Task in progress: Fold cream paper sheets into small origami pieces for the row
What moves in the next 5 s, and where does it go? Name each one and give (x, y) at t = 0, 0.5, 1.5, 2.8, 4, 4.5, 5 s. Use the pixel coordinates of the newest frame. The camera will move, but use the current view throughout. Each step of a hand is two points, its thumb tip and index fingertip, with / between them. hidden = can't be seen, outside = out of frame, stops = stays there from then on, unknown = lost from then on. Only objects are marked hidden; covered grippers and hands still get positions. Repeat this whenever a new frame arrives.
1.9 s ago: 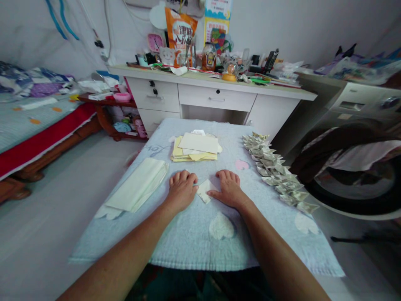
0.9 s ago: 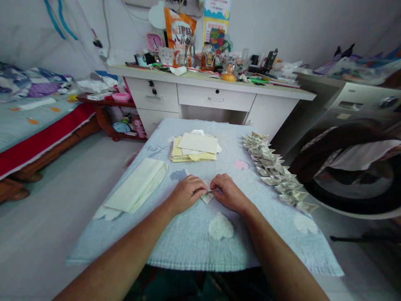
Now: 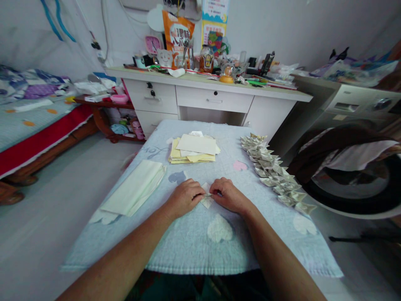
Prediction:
left hand: (204, 197)/(206, 197) (202, 195)/(200, 197) (198, 192)/(196, 194) (196, 191)/(195, 194) (207, 191)/(210, 191) stops
right hand: (214, 196)/(211, 197) (215, 195)/(215, 195) (212, 190)/(215, 193) (212, 188)/(216, 191) (212, 189)/(216, 192) (213, 190)/(217, 192) (212, 190)/(215, 181)

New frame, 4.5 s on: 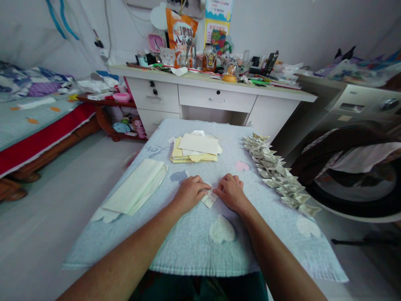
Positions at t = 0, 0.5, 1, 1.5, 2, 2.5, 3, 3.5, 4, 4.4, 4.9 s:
small folded cream paper: (210, 198) (209, 199) (207, 198) (208, 197) (207, 195) (208, 185) (213, 180) (209, 190) stops
left hand: (207, 192)/(212, 189) (207, 192)/(212, 188) (201, 190)/(211, 189) (199, 191)/(210, 190) (196, 192)/(209, 186) (205, 184)/(204, 186) (207, 183)/(203, 182) (202, 190)/(205, 191) (200, 195)/(203, 197) (202, 195)/(201, 197) (201, 192)/(199, 195)
right hand: (214, 190)/(219, 192) (214, 190)/(217, 181) (208, 189)/(214, 178) (218, 191)/(220, 173) (213, 193)/(216, 187) (211, 187)/(214, 181) (211, 185)/(214, 185) (214, 191)/(210, 188) (217, 197)/(211, 195) (219, 193)/(216, 194) (216, 189)/(216, 191)

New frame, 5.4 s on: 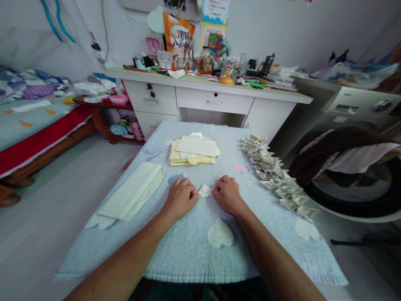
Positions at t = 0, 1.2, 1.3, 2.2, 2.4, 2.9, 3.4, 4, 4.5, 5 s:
left hand: (198, 195)/(195, 199) (197, 195)/(200, 190) (197, 195)/(204, 185) (197, 195)/(208, 188) (197, 195)/(207, 188) (198, 195)/(206, 190) (195, 193)/(193, 194) (195, 195)/(194, 198) (193, 195)/(192, 199) (198, 197)/(195, 196)
right hand: (213, 191)/(215, 193) (213, 190)/(216, 193) (213, 191)/(216, 193) (207, 191)/(213, 177) (209, 192)/(215, 174) (211, 190)/(208, 191) (205, 194)/(205, 194) (205, 195)/(205, 194) stops

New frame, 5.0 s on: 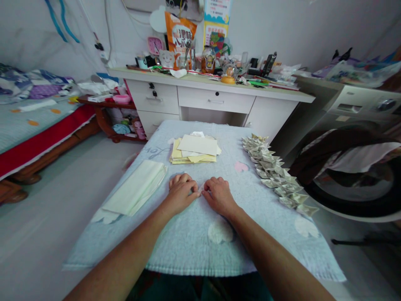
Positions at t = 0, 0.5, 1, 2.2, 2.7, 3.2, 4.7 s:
small folded cream paper: (200, 191) (201, 191) (204, 190) (208, 184) (209, 180) (208, 181) (205, 188)
left hand: (199, 194)/(196, 193) (198, 193)/(196, 192) (197, 194)/(204, 187) (204, 190)/(208, 182) (206, 186)/(206, 176) stops
right hand: (203, 192)/(206, 192) (202, 192)/(206, 191) (213, 190)/(215, 180) (211, 187)/(211, 178) (205, 186)/(212, 185) (206, 186)/(210, 184) (208, 183)/(212, 188)

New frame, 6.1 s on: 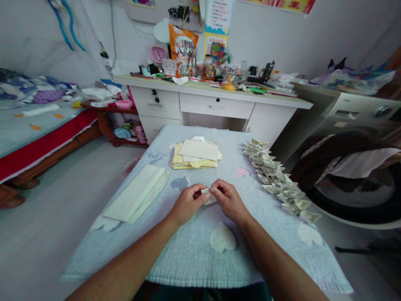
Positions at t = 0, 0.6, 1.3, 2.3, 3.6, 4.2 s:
left hand: (210, 196)/(210, 196) (204, 188)/(204, 192) (204, 198)/(208, 196) (204, 197)/(205, 199) (204, 194)/(201, 196) (203, 194)/(200, 196)

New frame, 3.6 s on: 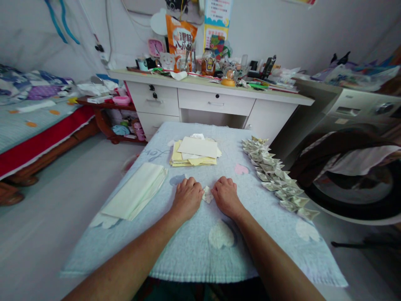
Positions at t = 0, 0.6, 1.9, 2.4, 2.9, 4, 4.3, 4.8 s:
left hand: (202, 191)/(200, 193) (202, 191)/(199, 193) (203, 192)/(207, 188) (201, 192)/(208, 188) (202, 192)/(207, 179) (206, 188)/(206, 193) stops

